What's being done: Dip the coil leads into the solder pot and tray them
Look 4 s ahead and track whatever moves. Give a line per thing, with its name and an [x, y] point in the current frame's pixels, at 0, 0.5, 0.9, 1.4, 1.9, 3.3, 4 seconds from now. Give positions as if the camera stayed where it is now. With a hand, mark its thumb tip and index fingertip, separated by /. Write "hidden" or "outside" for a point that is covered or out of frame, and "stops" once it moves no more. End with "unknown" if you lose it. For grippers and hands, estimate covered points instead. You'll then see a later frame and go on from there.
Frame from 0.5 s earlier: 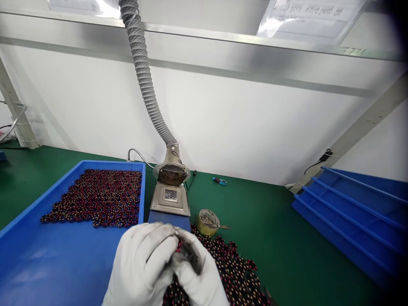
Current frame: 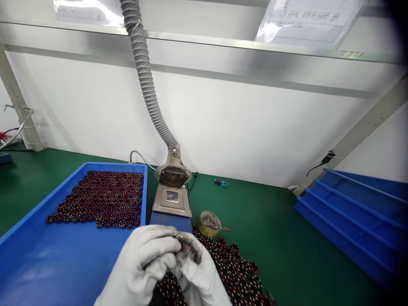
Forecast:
ring coil with red winding: [179, 251] [184, 254] [176, 262] [176, 257] [176, 261] [176, 256] [188, 260]
left hand: [175, 267]/[181, 248] [176, 263]/[184, 239] [165, 259]/[170, 253] [156, 244]/[158, 249] [165, 252]/[166, 256] [166, 255]/[168, 258] [167, 236]/[164, 225]
right hand: [176, 250]/[175, 236] [196, 249]/[180, 244] [178, 257]/[169, 243] [180, 248]/[173, 241] [177, 255]/[174, 242] [172, 252]/[173, 246] [182, 265]/[193, 262]

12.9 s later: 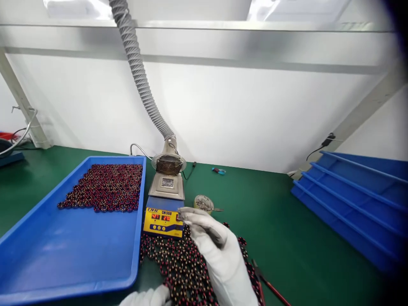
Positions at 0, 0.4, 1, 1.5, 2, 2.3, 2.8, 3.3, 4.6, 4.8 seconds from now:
ring coil with red winding: hidden [188, 221] [171, 223] [172, 228] [165, 221] [168, 220] [167, 221] [170, 224] [166, 222] [166, 225]
right hand: [192, 223]/[185, 219] [192, 222]/[186, 212] [179, 224]/[178, 215] [179, 219]/[177, 224] [184, 220]/[173, 203] [170, 227]/[169, 212] [162, 224]/[168, 211] [168, 225]/[169, 216] [174, 221]/[165, 215] [168, 223]/[162, 214]

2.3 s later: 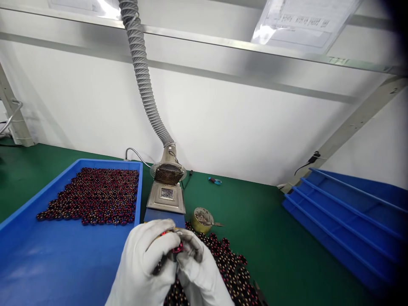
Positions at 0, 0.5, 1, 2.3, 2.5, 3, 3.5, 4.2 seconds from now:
ring coil with red winding: [177, 247] [177, 249] [181, 254] [176, 251] [175, 255] [173, 256] [175, 263] [176, 259]
left hand: [164, 248]/[176, 237] [163, 250]/[177, 240] [180, 271]/[185, 250] [163, 261]/[172, 234] [171, 260]/[179, 250] [162, 261]/[170, 257] [163, 271]/[172, 262] [151, 230]/[153, 230]
right hand: [181, 258]/[176, 234] [171, 253]/[176, 234] [177, 253]/[175, 239] [187, 250]/[173, 241] [179, 253]/[169, 239] [176, 256]/[165, 243] [179, 260]/[165, 245] [170, 267]/[180, 261]

